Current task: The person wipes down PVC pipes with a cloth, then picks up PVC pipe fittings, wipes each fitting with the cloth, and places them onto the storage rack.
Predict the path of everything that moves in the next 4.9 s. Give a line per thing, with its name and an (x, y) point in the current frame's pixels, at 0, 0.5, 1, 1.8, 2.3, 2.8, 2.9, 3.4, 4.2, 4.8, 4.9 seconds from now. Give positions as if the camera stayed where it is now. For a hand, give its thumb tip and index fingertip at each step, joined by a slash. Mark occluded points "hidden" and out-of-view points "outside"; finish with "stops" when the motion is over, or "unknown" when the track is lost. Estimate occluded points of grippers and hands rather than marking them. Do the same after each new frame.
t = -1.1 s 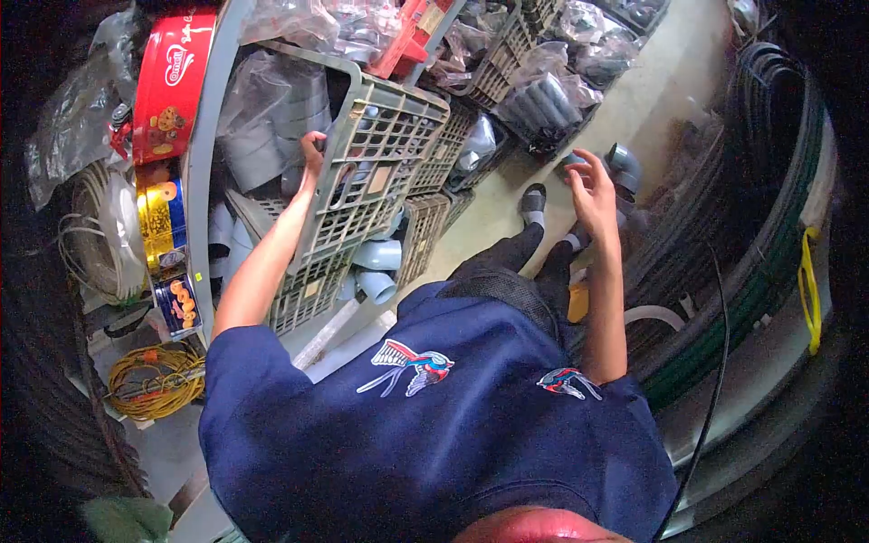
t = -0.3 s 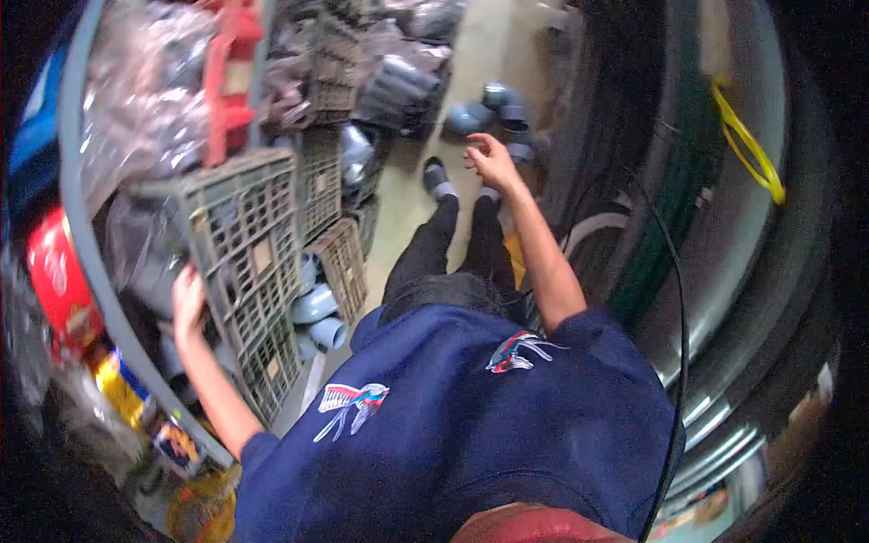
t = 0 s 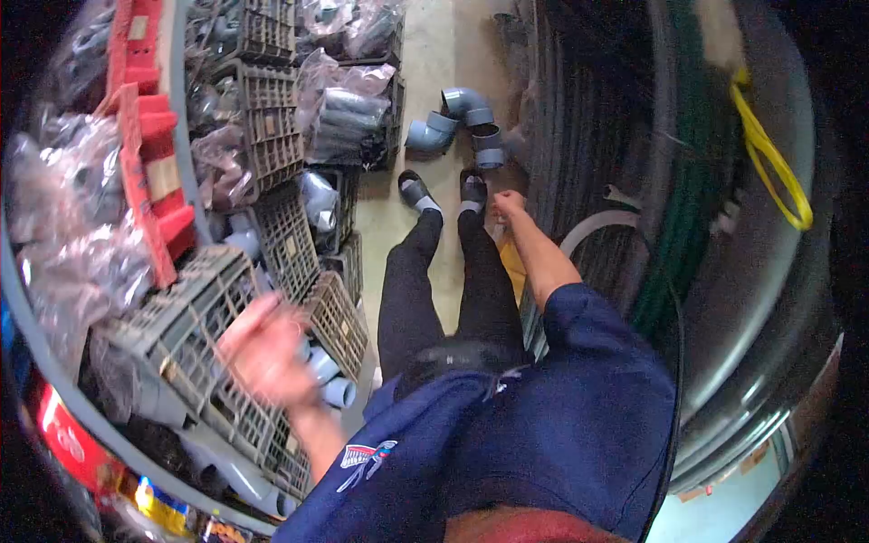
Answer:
grey PVC elbow fitting: (489, 149) (489, 149) (477, 165) (230, 392) (190, 448) (192, 418) (201, 408) (202, 384) hidden hidden hidden
left hand: (288, 332)/(273, 305) (430, 169)/(431, 165) (396, 201)/(396, 195) (224, 530)/(162, 470) (183, 500)/(188, 480) (183, 456)/(187, 450) (192, 440)/(190, 435) (216, 397)/(225, 389) (268, 246)/(258, 244) (445, 144)/(432, 108) (440, 142)/(433, 106)
right hand: (492, 194)/(494, 192) (486, 155)/(477, 131) (472, 161)/(491, 139) (236, 468)/(120, 450) (206, 497)/(155, 452) (218, 468)/(161, 418) (221, 450)/(166, 409) (214, 412)/(209, 401) (487, 154)/(496, 153) (463, 115)/(463, 84) (464, 115)/(465, 84)

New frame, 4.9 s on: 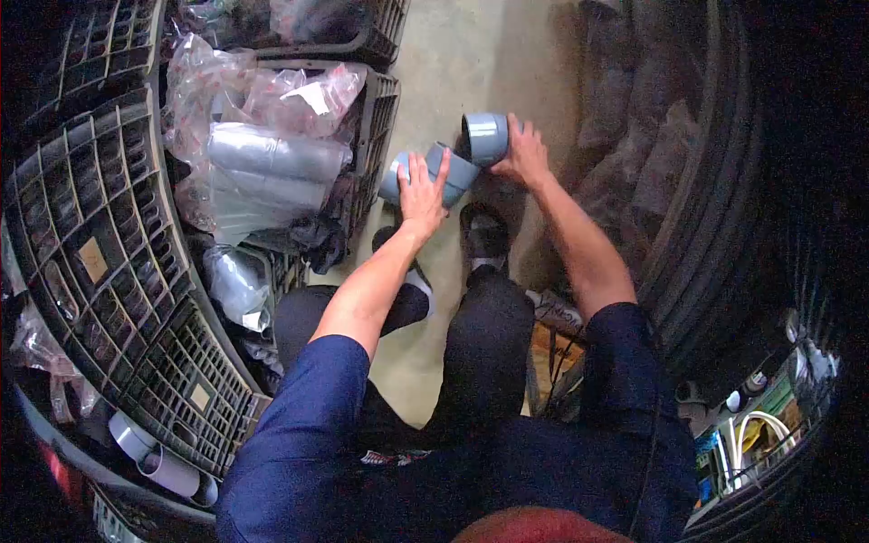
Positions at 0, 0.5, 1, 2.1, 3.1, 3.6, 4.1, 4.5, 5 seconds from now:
grey PVC elbow fitting: (429, 176) (431, 253) hidden hidden hidden hidden hidden hidden hidden
grey PVC tee fitting: (492, 140) (551, 223) (472, 538) hidden hidden hidden hidden hidden hidden
left hand: (445, 211)/(445, 149) (455, 311)/(360, 210) unknown
right hand: (497, 172)/(510, 113) (541, 218)/(588, 192) outside/(479, 448) unknown

